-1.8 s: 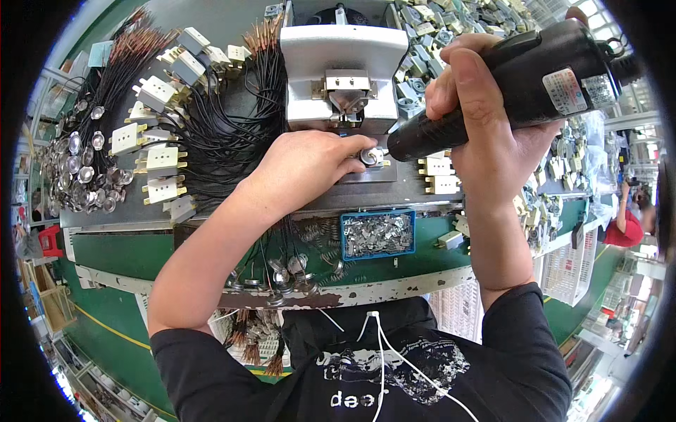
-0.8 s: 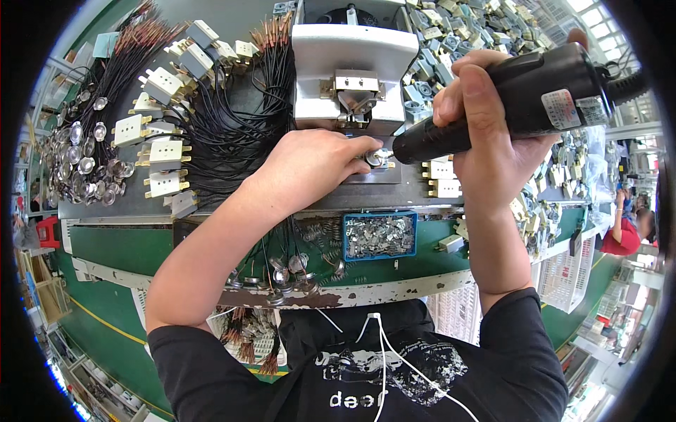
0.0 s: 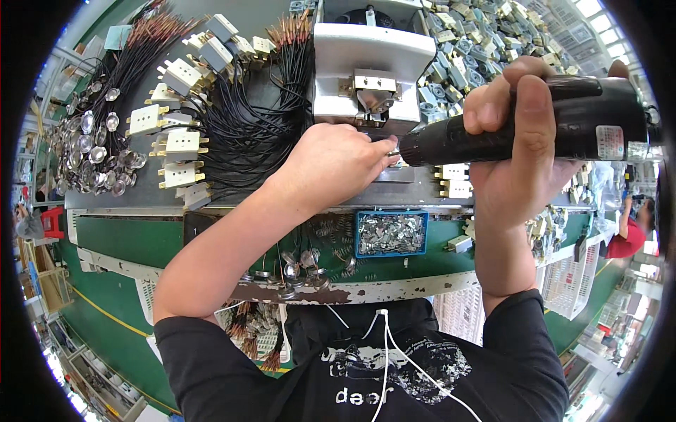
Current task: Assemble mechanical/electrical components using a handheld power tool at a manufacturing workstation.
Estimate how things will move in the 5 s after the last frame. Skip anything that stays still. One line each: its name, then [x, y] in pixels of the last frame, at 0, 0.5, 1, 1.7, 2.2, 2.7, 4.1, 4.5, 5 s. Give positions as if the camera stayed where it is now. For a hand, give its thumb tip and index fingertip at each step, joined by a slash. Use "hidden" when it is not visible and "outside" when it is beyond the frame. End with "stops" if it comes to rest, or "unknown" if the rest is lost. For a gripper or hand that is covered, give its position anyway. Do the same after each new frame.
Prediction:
black electric screwdriver: [528, 127] [529, 128] [526, 105] [517, 112] [506, 103] [545, 146] [487, 34] [532, 88] [494, 82]
left hand: [385, 161]/[383, 145] [388, 164]/[384, 147] [382, 169]/[385, 145] [382, 171]/[374, 156] [378, 169]/[383, 147] [373, 245]/[377, 237] [377, 221]/[387, 217] [374, 172]/[369, 163] [364, 168]/[366, 163]
right hand: [540, 97]/[600, 57] [516, 78]/[590, 43] [494, 82]/[579, 42] [441, 91]/[570, 33] [431, 97]/[438, 85] [570, 121]/[548, 78] [443, 69]/[577, 49] [489, 49]/[487, 29] [428, 58]/[441, 49]

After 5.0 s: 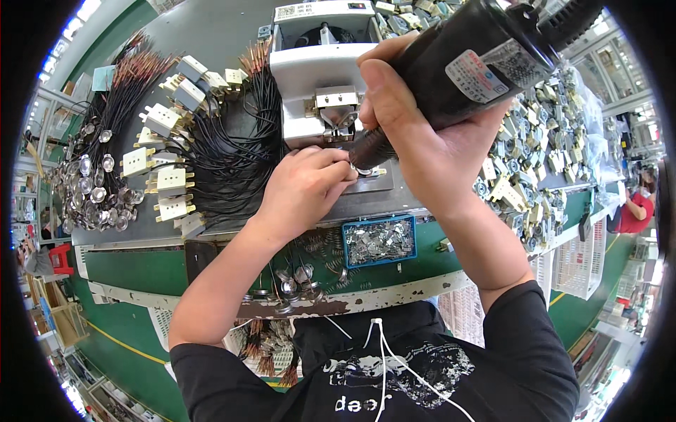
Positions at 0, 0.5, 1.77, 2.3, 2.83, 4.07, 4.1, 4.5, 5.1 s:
black electric screwdriver: [454, 76] [402, 57] [444, 88] [498, 36] [427, 29] stops
white thermostat switch with metal disc and lead: [364, 170] [364, 170] hidden [364, 180] [238, 145] hidden hidden [173, 160] [173, 160]
grey and white switch body with brass tabs: hidden hidden hidden hidden hidden [435, 161] [429, 163] [365, 170] [366, 164]
left hand: [345, 182]/[346, 177] [344, 184]/[346, 179] [352, 181]/[349, 159] [349, 196]/[363, 173] [239, 168]/[218, 119] [192, 150]/[182, 140] [196, 148]/[188, 137] [294, 174]/[288, 165] [301, 186]/[302, 172]
right hand: [366, 70]/[377, 58] [327, 72]/[346, 52] [354, 101]/[364, 65] [476, 19]/[507, 4] [456, 115]/[457, 90] [458, 161]/[436, 121] [442, 167]/[426, 128] [392, 179]/[369, 162] [374, 177]/[365, 152]

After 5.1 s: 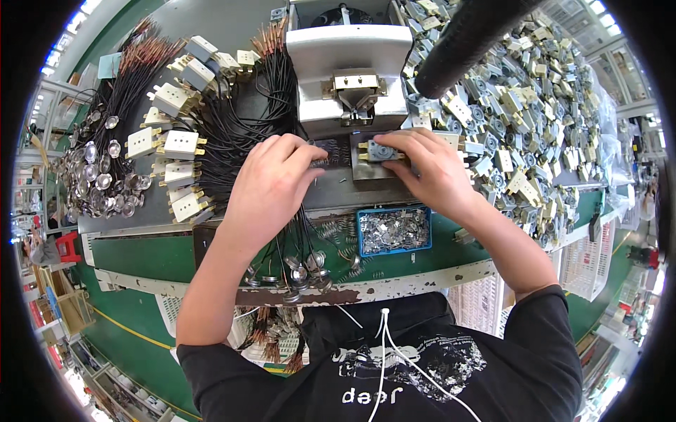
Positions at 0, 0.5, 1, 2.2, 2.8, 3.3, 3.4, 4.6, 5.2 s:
black lead with round metal disc: hidden hidden hidden hidden hidden [306, 223] [306, 217] [369, 215] [374, 218]
left hand: [313, 172]/[315, 158] [321, 172]/[320, 146] [292, 178]/[294, 156] [282, 238]/[288, 232] [270, 236]/[278, 234] [260, 234]/[268, 231] [253, 235]/[259, 232] [372, 158]/[373, 150] [376, 160]/[376, 149]
right hand: [389, 165]/[380, 138] [355, 177]/[334, 157] [344, 176]/[339, 155] [345, 240]/[321, 235] [334, 234]/[328, 230] [338, 218]/[322, 213] [343, 195]/[328, 193] [386, 229]/[357, 231] [395, 232]/[360, 239]

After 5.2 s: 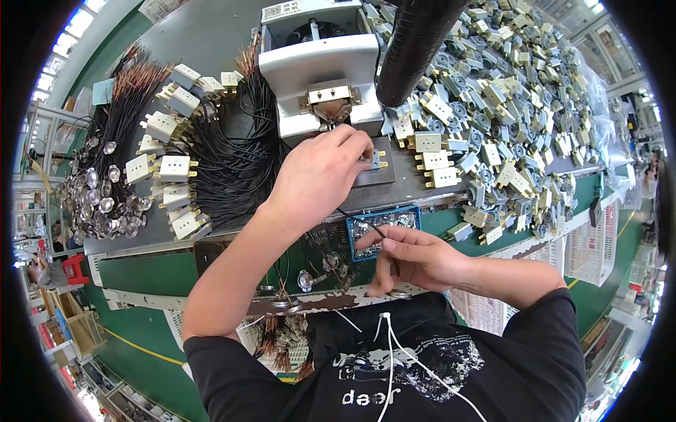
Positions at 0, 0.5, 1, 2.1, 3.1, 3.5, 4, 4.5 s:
black electric screwdriver: [417, 37] [417, 37] [417, 37] [417, 37] [417, 37] [444, 47] [449, 24] [415, 16]
black lead with round metal disc: [364, 223] [360, 205] [377, 188] [378, 192] [363, 158] stops
left hand: [363, 166]/[362, 155] [315, 212]/[314, 202] [337, 206]/[352, 187] [353, 209]/[337, 195] [355, 169]/[356, 148] [355, 170]/[360, 147] stops
right hand: [385, 234]/[353, 244] [392, 209]/[380, 193] [403, 191]/[400, 164] [384, 210]/[372, 173] [502, 99]/[513, 43] outside outside [347, 8]/outside

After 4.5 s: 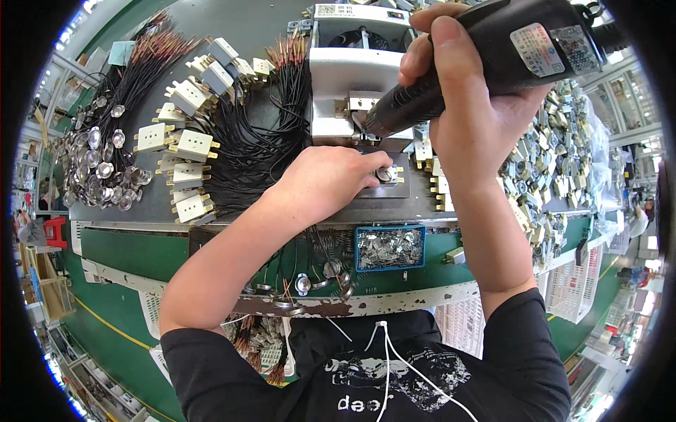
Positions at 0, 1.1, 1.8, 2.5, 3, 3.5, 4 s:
black electric screwdriver: [486, 58] [521, 110] [504, 110] [530, 116] [503, 71] [422, 31] [471, 37]
right hand: [436, 34]/[438, 23] [490, 87]/[510, 35] [456, 92]/[463, 66] [606, 81]/[562, 29] outside [356, 11]/outside [385, 15]/outside

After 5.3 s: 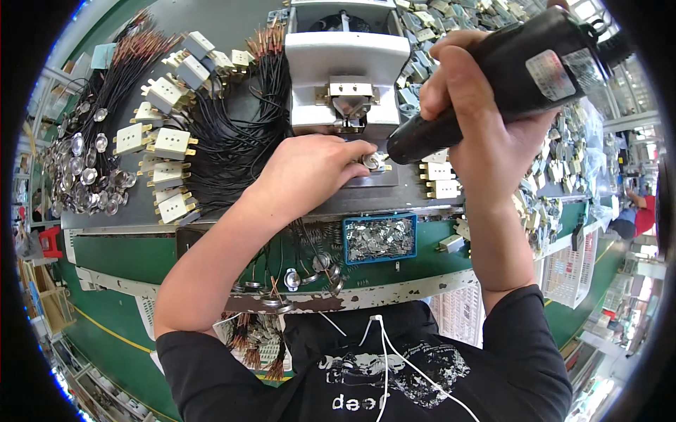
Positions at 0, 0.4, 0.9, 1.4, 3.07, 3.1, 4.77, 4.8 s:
black electric screwdriver: [502, 82] [489, 85] [497, 95] [487, 92] [443, 19] [436, 15] [498, 59] [508, 69]
left hand: [363, 173]/[364, 151] [362, 172]/[361, 151] [360, 172]/[362, 152] [361, 174]/[367, 152] [371, 239]/[378, 229] [372, 236]/[379, 226] [356, 176]/[352, 169] [355, 176]/[352, 171]
right hand: [450, 51]/[446, 42] [430, 58]/[431, 59] [425, 76]/[464, 31] [397, 88]/[406, 76] [348, 16]/outside [337, 17]/outside [413, 26]/[416, 12] [432, 33]/[432, 19]

